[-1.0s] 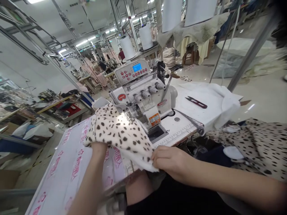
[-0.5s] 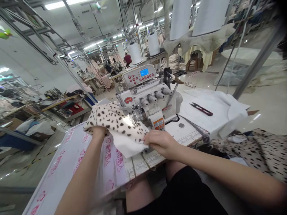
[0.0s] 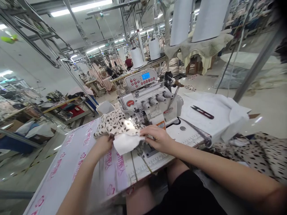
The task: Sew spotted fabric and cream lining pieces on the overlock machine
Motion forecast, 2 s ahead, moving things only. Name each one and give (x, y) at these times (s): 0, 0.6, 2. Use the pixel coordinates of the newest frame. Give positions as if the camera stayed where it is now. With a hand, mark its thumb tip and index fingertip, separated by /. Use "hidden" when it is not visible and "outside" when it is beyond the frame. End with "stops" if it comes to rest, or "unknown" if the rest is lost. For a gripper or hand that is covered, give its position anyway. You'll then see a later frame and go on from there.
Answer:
spotted fabric piece with cream lining: (118, 129) (116, 128) (80, 172)
right hand: (146, 137)/(142, 136) (146, 137)/(144, 140) (160, 143)/(159, 145)

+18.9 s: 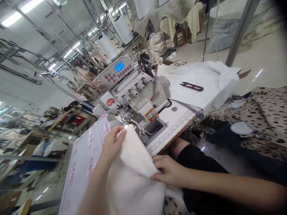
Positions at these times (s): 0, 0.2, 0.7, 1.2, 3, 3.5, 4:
spotted fabric piece with cream lining: (134, 178) (133, 178) (134, 170) (137, 170) (136, 177) (125, 186) (129, 192)
left hand: (124, 131)/(124, 133) (126, 130)/(123, 132) (124, 127)/(123, 129) (131, 135)/(131, 127) (114, 173)/(110, 166) (117, 184)/(118, 186) (107, 152)/(93, 144)
right hand: (150, 179)/(155, 179) (153, 180)/(158, 179) (152, 169)/(159, 169) (154, 167)/(164, 166) (155, 170)/(152, 168) outside outside

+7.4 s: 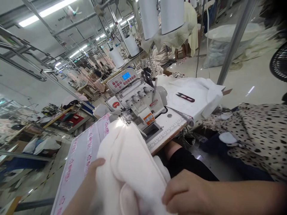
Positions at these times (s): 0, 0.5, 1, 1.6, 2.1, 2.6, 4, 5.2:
spotted fabric piece with cream lining: (128, 172) (130, 167) (128, 163) (124, 158) (118, 150) (113, 143) (124, 143) (111, 152)
left hand: (107, 162)/(119, 160) (112, 155)/(116, 153) (115, 146)/(114, 142) (113, 141)/(110, 137) unknown
right hand: outside (180, 214)/outside (182, 191)/(176, 194) (168, 179)/(167, 180) (154, 150)/(153, 156) (137, 133)/(134, 135) (138, 145)/(139, 149) (120, 161)/(116, 158)

